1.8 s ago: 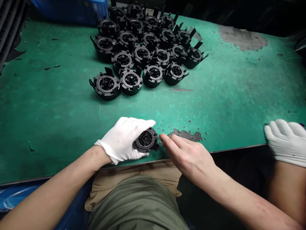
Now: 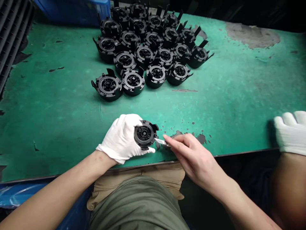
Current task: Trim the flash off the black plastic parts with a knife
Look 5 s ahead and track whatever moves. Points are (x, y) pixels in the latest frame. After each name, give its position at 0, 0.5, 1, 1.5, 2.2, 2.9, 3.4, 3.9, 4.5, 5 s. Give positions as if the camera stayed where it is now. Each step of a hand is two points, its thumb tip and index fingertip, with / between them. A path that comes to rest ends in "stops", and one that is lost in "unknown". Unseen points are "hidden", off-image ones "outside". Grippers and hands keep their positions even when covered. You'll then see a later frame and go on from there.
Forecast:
slim metal utility knife: (164, 142) (155, 139) (154, 138) (156, 139) (157, 138) (166, 139) (164, 139) (162, 139) (163, 139) (165, 133)
left hand: (158, 153)/(143, 131) (155, 149)/(146, 132) (155, 148)/(147, 136) (154, 142)/(147, 136) (155, 143)/(146, 132) (145, 149)/(152, 123) (149, 145)/(151, 130) (150, 145)/(151, 131) (148, 148)/(153, 123) (150, 149)/(151, 123)
right hand: (177, 149)/(165, 136) (170, 152)/(155, 139) (171, 152)/(156, 139) (173, 154)/(158, 140) (171, 152)/(159, 139) (172, 143)/(166, 134) (177, 143)/(166, 135) (177, 141)/(164, 135) (177, 142)/(164, 136) (176, 135)/(165, 129)

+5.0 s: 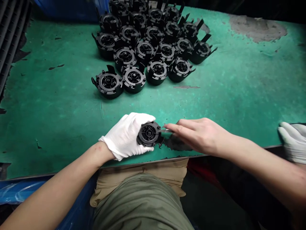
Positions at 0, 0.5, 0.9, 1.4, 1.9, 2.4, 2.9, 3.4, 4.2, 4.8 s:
round black plastic part with tabs: (150, 134) (150, 136) (150, 137) (150, 136) (149, 136) (149, 136) (150, 135) (150, 132) (143, 119) (142, 127)
slim metal utility knife: (167, 131) (170, 140) (167, 140) (167, 140) (166, 138) (166, 139) (169, 145) (170, 129) (181, 138) (169, 135)
left hand: (152, 147)/(153, 120) (159, 151)/(149, 132) (159, 150)/(148, 136) (159, 150)/(149, 135) (159, 152)/(148, 135) (156, 150)/(149, 132) (153, 148)/(151, 126) (154, 150)/(152, 114) (148, 137)/(136, 114) (146, 147)/(138, 112)
right hand: (179, 133)/(167, 126) (176, 148)/(170, 134) (173, 148)/(170, 133) (186, 153)/(171, 135) (187, 150)/(171, 139) (183, 146)/(172, 140) (174, 150)/(169, 142) (176, 134)/(168, 126) (185, 147)/(176, 134) (175, 142)/(167, 130)

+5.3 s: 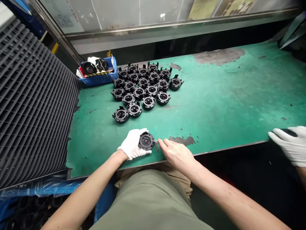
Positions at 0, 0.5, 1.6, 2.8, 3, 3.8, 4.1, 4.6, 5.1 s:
round black plastic part with tabs: (146, 141) (147, 142) (148, 137) (153, 139) (152, 139) (155, 135) stops
slim metal utility knife: (158, 142) (159, 143) (170, 135) (161, 139) (161, 139) (169, 133) (167, 137) stops
left hand: (152, 154)/(147, 131) (151, 153)/(149, 132) (155, 147)/(146, 127) (158, 147)/(151, 131) (157, 147)/(151, 131) (157, 146)/(156, 123) (157, 149)/(156, 125) stops
right hand: (169, 149)/(160, 142) (171, 147)/(160, 140) (169, 139)/(164, 135) (168, 141)/(164, 141) (168, 141)/(164, 140) (171, 136)/(167, 133) (169, 139)/(167, 135) (171, 138)/(170, 139) (170, 137)/(169, 137)

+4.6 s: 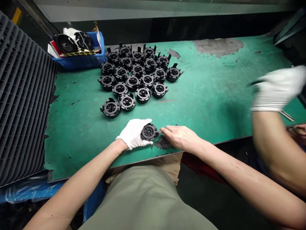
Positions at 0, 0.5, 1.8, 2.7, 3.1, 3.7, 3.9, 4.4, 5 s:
left hand: (153, 144)/(152, 121) (152, 143)/(151, 121) (152, 143)/(144, 121) (151, 142)/(148, 128) (150, 144)/(146, 127) (153, 144)/(149, 121) (152, 146)/(150, 120) stops
right hand: (166, 133)/(165, 134) (166, 132)/(164, 132) (168, 138)/(163, 127) (165, 138)/(158, 134) (162, 135)/(158, 133) (164, 133)/(160, 129) (163, 131)/(159, 129) (162, 130)/(157, 129) (161, 133)/(157, 130)

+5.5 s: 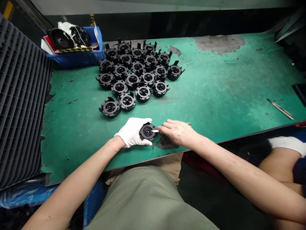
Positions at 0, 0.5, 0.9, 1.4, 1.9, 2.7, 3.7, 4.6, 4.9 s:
round black plastic part with tabs: (148, 132) (148, 132) (148, 132) (148, 131) (147, 126) (147, 127) (173, 116) (141, 139) (146, 137)
slim metal utility knife: (157, 130) (157, 129) (157, 129) (161, 131) (159, 126) (158, 126) (180, 120) (160, 147) (161, 148)
left hand: (153, 147)/(152, 121) (153, 147)/(152, 121) (152, 146)/(152, 118) (152, 147)/(151, 117) (155, 140)/(145, 114) (153, 137)/(148, 116) (133, 122)/(127, 110) (148, 152)/(138, 123) (132, 141)/(126, 124)
right hand: (165, 130)/(159, 130) (164, 130)/(158, 129) (164, 132)/(158, 129) (163, 133)/(160, 132) (163, 129)/(159, 124) (162, 126)/(159, 126) (183, 119)/(177, 116) (153, 146)/(149, 144) (158, 136)/(156, 142)

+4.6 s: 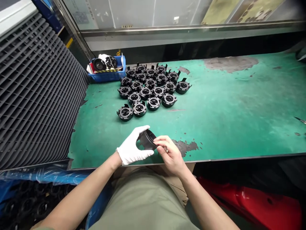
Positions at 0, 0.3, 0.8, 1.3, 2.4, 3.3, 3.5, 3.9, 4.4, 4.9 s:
round black plastic part with tabs: (148, 139) (153, 139) (144, 145) (137, 146) (153, 151) stops
slim metal utility knife: (165, 148) (166, 150) (157, 166) (160, 178) (179, 153) (169, 158) (167, 159) (168, 155) (165, 157) (168, 154)
left hand: (154, 152)/(148, 126) (140, 139)/(137, 126) (154, 154)/(140, 134) (144, 158)/(132, 135) (148, 144)/(149, 138) (160, 167)/(160, 138) (159, 162)/(160, 139) (157, 163)/(159, 139) (154, 161)/(158, 139) (154, 160)/(158, 139)
right hand: (159, 146)/(155, 146) (164, 138)/(162, 145) (153, 152)/(150, 157) (159, 165)/(150, 164) (179, 151)/(167, 149) (175, 163)/(167, 152) (179, 165)/(168, 154) (173, 160)/(168, 155) (175, 164)/(167, 154) (173, 159)/(167, 155)

